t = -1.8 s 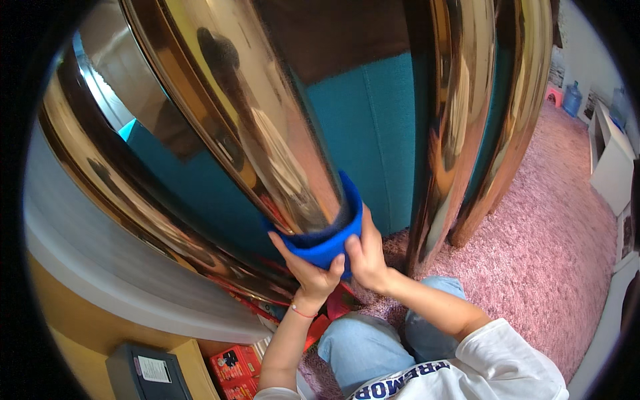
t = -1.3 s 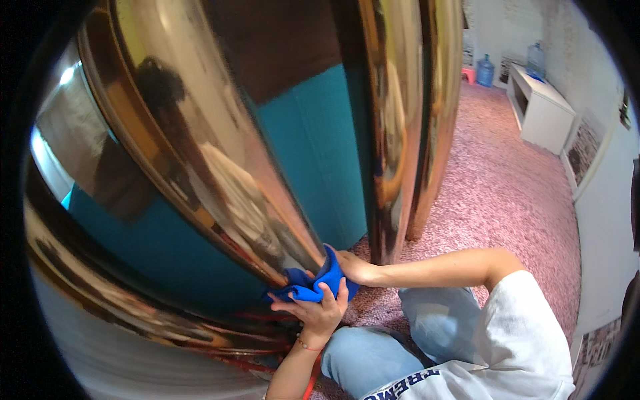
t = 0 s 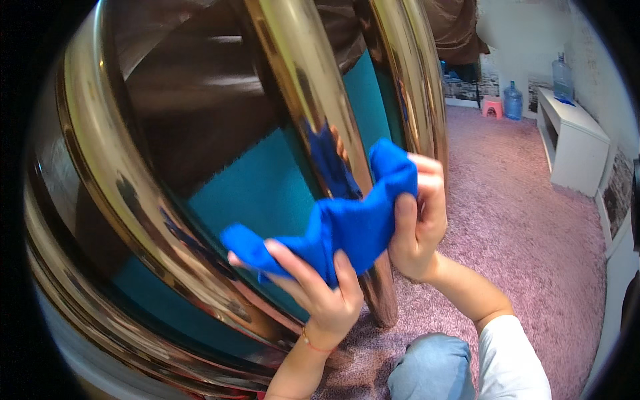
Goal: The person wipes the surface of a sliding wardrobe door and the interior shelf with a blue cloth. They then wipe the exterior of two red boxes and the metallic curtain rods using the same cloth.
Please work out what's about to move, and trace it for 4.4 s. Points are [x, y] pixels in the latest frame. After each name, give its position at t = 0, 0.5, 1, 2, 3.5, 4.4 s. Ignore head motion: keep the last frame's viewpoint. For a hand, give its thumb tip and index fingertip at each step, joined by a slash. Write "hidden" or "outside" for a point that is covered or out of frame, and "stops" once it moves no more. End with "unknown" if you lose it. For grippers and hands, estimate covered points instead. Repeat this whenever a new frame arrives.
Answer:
blue cloth: [335, 228] [337, 187] [350, 245] [381, 298] [373, 284] [360, 239]
left hand: [333, 253]/[262, 244] [346, 202]/[272, 189] [356, 261]/[294, 253] [388, 305]/[337, 299] [368, 297]/[331, 283] [345, 250]/[334, 233]
right hand: [394, 195]/[396, 183] [348, 185]/[358, 141] [356, 248]/[360, 205] [388, 291]/[380, 276] [371, 296]/[387, 266] [326, 249]/[313, 237]

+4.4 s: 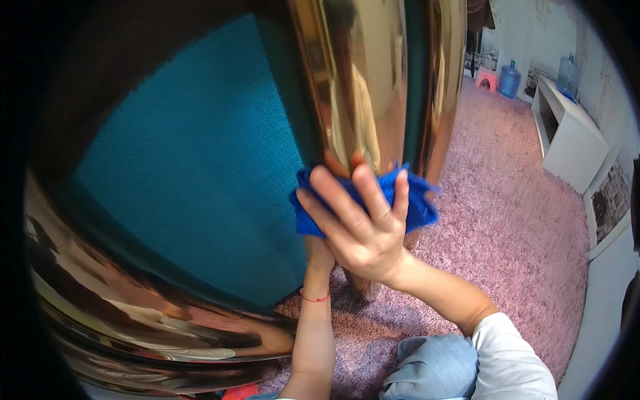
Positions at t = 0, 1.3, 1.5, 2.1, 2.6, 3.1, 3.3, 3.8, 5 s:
blue cloth: [365, 200] [359, 257] [366, 283] [358, 266] [366, 284] [363, 282] [369, 294] [357, 275] [360, 295]
left hand: [337, 212]/[323, 188] [382, 256]/[355, 260] [371, 290]/[329, 284] [356, 286]/[314, 261] [365, 294]/[337, 286] [368, 292]/[337, 280] [368, 301]/[344, 291] [351, 283]/[332, 275] [362, 294]/[353, 283]
right hand: [320, 215]/[303, 195] [379, 232]/[363, 239] [378, 270]/[374, 261] [377, 263]/[376, 233] [376, 283]/[378, 269] [375, 280]/[375, 264] [378, 291]/[379, 279] [365, 286]/[365, 274] [372, 301]/[366, 294]

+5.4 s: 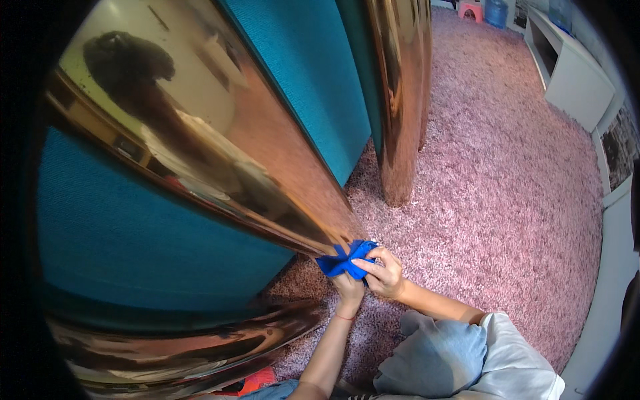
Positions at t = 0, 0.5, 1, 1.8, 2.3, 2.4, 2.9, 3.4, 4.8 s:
blue cloth: [347, 261] [353, 249] [365, 257] [366, 259] [314, 218] [282, 186] [294, 172] [310, 203] [402, 144]
left hand: [353, 261]/[342, 246] [356, 252]/[300, 251] [371, 269]/[366, 253] [368, 269]/[367, 256] [331, 226]/[237, 219] [317, 205]/[194, 184] [337, 180]/[214, 152] [329, 203]/[235, 195] [408, 158]/[339, 158]
right hand: [363, 267]/[354, 260] [374, 252]/[361, 239] [379, 256]/[373, 238] [380, 264]/[378, 243] [353, 194]/[341, 156] [334, 138]/[321, 86] [363, 129]/[345, 137] [358, 160]/[346, 166] [418, 131]/[401, 106]

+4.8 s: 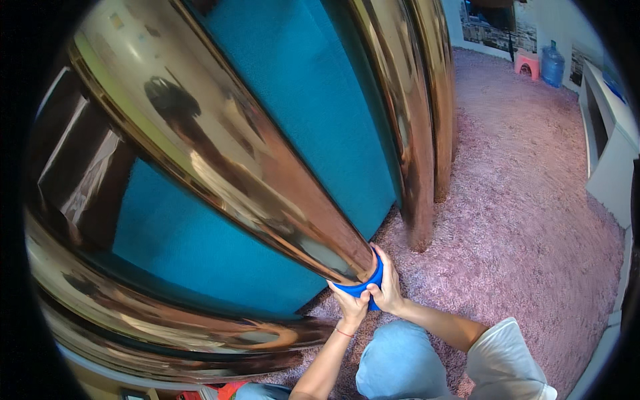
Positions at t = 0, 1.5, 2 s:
blue cloth: [367, 283] [375, 287] [387, 294]
left hand: [370, 294]/[322, 273] [370, 292]/[341, 276] [391, 305]/[371, 290]
right hand: [371, 288]/[380, 245] [386, 287]/[392, 271] [397, 305]/[393, 294]

